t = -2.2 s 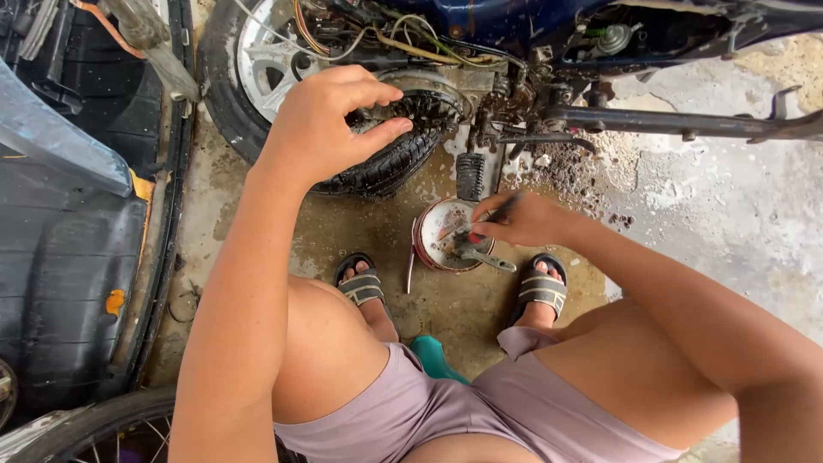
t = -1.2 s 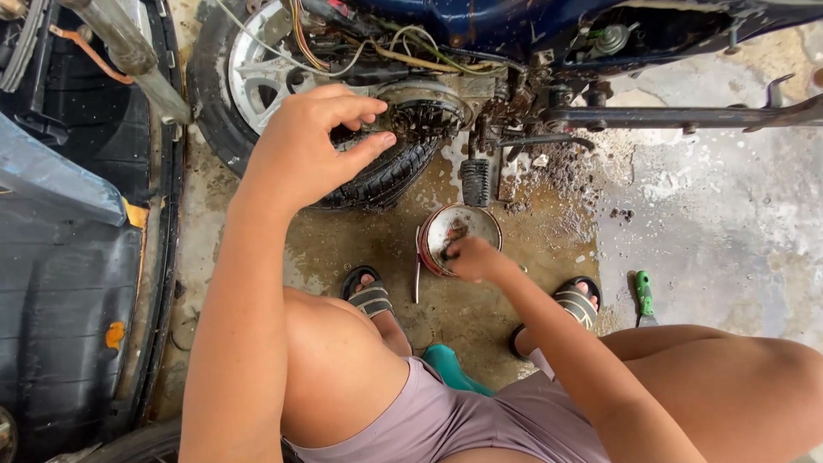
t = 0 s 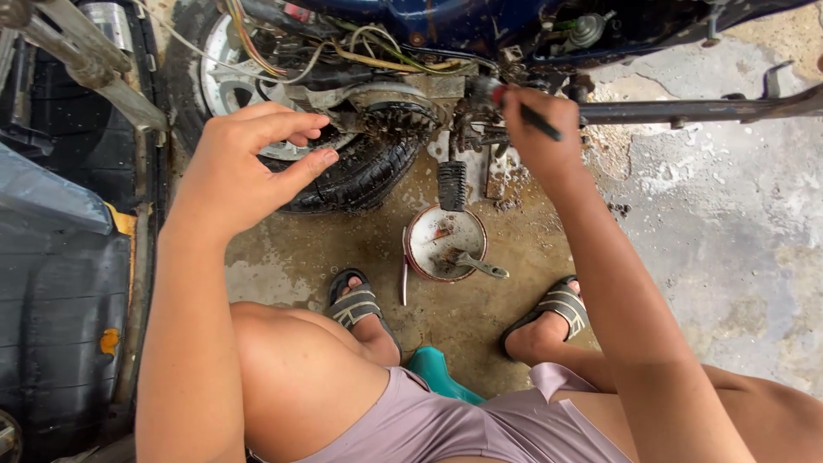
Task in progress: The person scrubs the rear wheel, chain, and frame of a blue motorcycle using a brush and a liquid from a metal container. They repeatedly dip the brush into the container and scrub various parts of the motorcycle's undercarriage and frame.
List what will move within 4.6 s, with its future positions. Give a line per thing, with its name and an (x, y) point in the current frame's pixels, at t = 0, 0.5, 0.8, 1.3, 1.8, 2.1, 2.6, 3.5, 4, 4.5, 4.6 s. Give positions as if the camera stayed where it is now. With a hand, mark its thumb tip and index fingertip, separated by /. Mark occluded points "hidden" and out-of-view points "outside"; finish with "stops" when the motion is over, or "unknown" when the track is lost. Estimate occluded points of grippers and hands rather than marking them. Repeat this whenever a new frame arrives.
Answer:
black-handled brush with red collar: (517, 108) (496, 111) (518, 111) (492, 124) (521, 119) (500, 125) (510, 112) (496, 122) (492, 131) (494, 125) (491, 122)
left hand: (329, 158)/(329, 128) (328, 166)/(328, 133) (325, 175)/(327, 141) (335, 171)/(336, 140) (337, 180)/(340, 146) (332, 179)/(335, 141) (361, 183)/(360, 143) (358, 192)/(357, 152) stops
right hand: (509, 97)/(501, 106) (482, 94)/(475, 123) (502, 93)/(494, 107) (484, 112)/(478, 123) (507, 97)/(489, 102) (495, 108)/(475, 124) (512, 94)/(490, 99) (487, 107)/(478, 121) (483, 118)/(473, 119) (488, 111)/(479, 130) (493, 106)/(478, 116)

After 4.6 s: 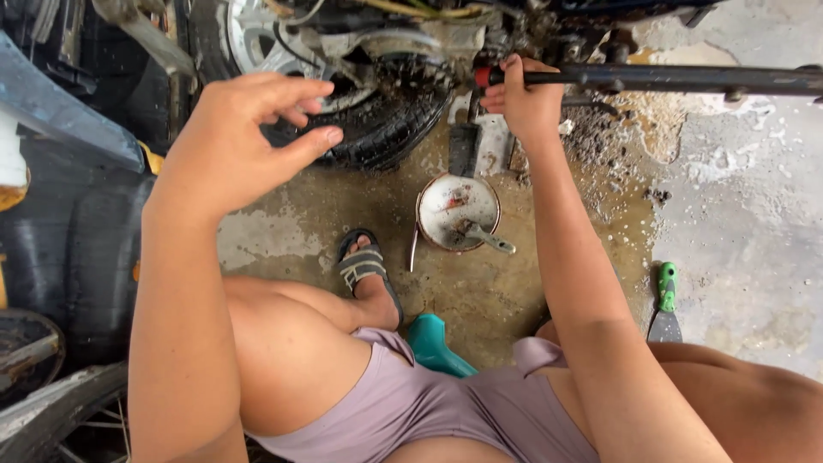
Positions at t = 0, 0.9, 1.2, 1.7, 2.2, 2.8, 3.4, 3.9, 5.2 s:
black-handled brush with red collar: (509, 76) (515, 71) (516, 78) (513, 85) (457, 234) (471, 214) (549, 120) (539, 134) (564, 127)
left hand: (331, 135)/(333, 92) (329, 131)/(324, 81) (325, 129)/(316, 81) (326, 138)/(324, 92) (288, 142)/(289, 106) (321, 146)/(330, 106) (351, 142)/(365, 105) (353, 149)/(370, 107) (361, 140)/(374, 101)
right hand: (512, 57)/(496, 69) (527, 59)/(510, 64) (516, 65)/(502, 72) (509, 67)/(501, 97) (453, 238)/(449, 238) (461, 212)/(452, 220) (547, 108)/(541, 129) (539, 127)/(530, 137) (568, 123)/(554, 128)

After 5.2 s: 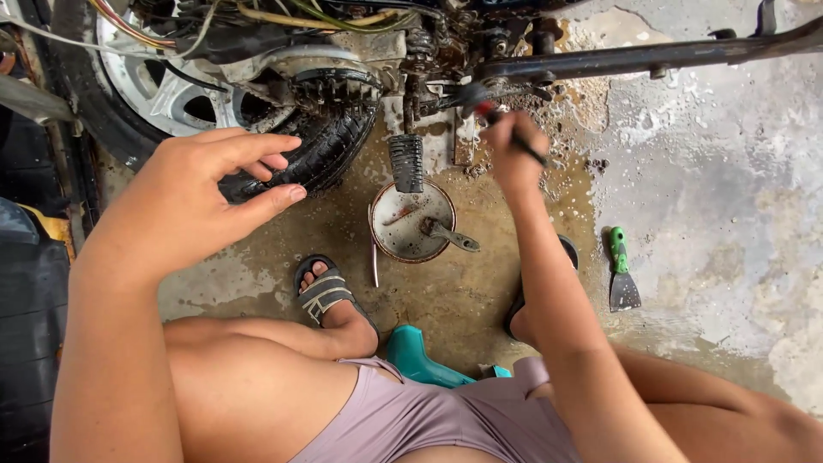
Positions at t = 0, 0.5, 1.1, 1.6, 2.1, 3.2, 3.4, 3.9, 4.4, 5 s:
black-handled brush with red collar: (504, 125) (480, 137) (458, 155) (466, 130) (473, 136) (507, 107) (503, 105) (508, 137) (416, 106) (412, 105)
left hand: (293, 197)/(299, 148) (292, 197)/(297, 143) (295, 196)/(302, 142) (278, 193)/(280, 135) (277, 198)/(279, 143) (262, 209)/(262, 157) (264, 207)/(265, 157) (259, 212)/(259, 155) (256, 225)/(260, 164) (240, 243)/(243, 199)
right hand: (507, 120)/(494, 127) (476, 126)/(469, 139) (457, 144)/(447, 162) (464, 115)/(458, 144) (476, 124)/(462, 141) (511, 92)/(505, 113) (502, 97)/(501, 118) (508, 132)/(501, 130) (402, 110)/(406, 105) (399, 115)/(412, 116)

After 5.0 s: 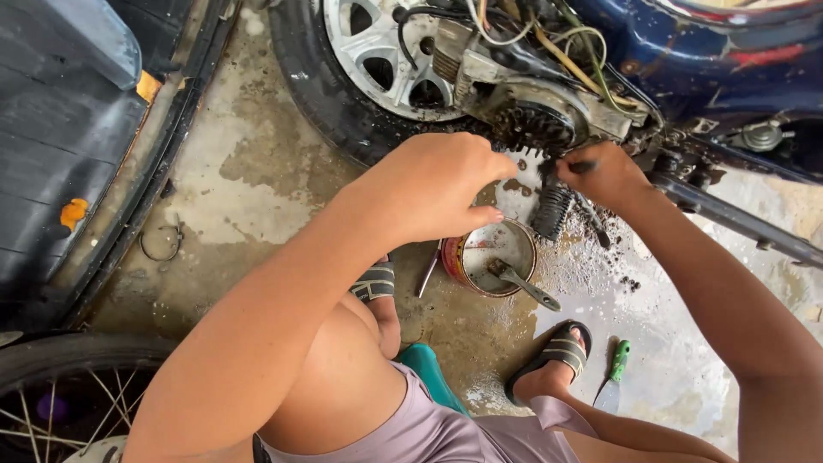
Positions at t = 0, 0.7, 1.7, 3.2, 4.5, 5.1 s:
black-handled brush with red collar: (575, 167) (576, 170) (507, 255) (522, 182) (675, 244) (600, 227)
left hand: (495, 214)/(505, 179) (483, 210)/(471, 191) (470, 212)/(444, 192) (471, 220)/(485, 170) (445, 193)/(464, 146) (533, 211)/(542, 158)
right hand: (561, 169)/(564, 174) (559, 165)/(566, 172) (513, 259)/(506, 267) (527, 200)/(538, 178) (672, 235)/(658, 220) (600, 218)/(577, 221)

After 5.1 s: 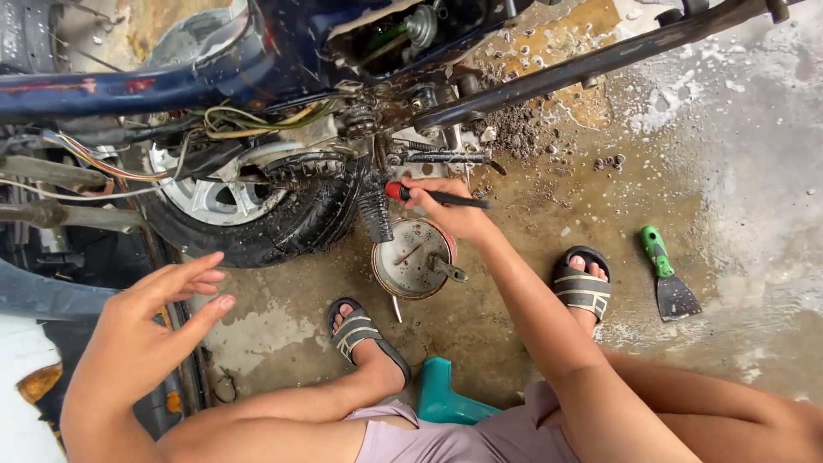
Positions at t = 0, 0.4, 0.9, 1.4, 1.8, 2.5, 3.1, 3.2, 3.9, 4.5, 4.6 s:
black-handled brush with red collar: (426, 195) (435, 182) (464, 180) (439, 237) (411, 282) (449, 187) (444, 170) (457, 154) (439, 164) (431, 171) (465, 158)
left hand: (224, 308)/(224, 253) (223, 309)/(224, 256) (216, 327)/(216, 270) (221, 319)/(224, 265) (230, 301)/(233, 252) (203, 313)/(207, 263) (200, 334)/(200, 285) (204, 338)/(208, 287) (213, 344)/(215, 294) (220, 337)/(230, 287) (222, 335)/(234, 287)
right hand: (410, 193)/(404, 206) (421, 174)/(411, 187) (451, 172)/(443, 186) (421, 247)/(424, 255) (404, 289)/(414, 293) (453, 185)/(459, 175) (441, 174)/(449, 163) (452, 171)/(454, 161) (438, 159)/(435, 182) (435, 168)/(433, 177) (462, 153)/(460, 155)

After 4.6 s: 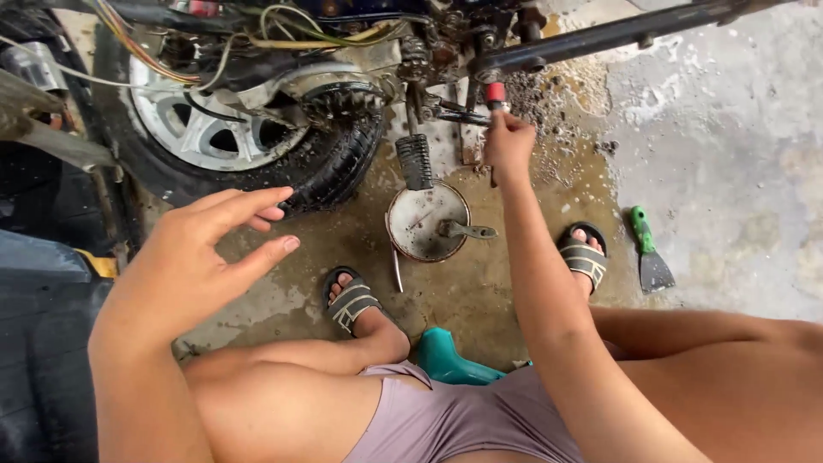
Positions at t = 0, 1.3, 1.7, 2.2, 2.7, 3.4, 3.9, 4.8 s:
black-handled brush with red collar: (495, 118) (462, 127) (475, 124) (477, 127) (459, 131) (489, 108) (467, 113) (487, 102)
left hand: (287, 245)/(296, 197) (316, 233)/(322, 181) (310, 236)/(315, 183) (304, 242)/(314, 191) (304, 244)/(308, 191) (315, 237)/(321, 188) (315, 234)/(317, 185) (296, 244)/(304, 191)
right hand: (495, 112)/(489, 116) (462, 133)/(454, 141) (474, 126)/(463, 137) (475, 121)/(465, 122) (458, 133)/(451, 140) (485, 112)/(487, 106) (469, 117)/(472, 128) (487, 103)/(497, 122)

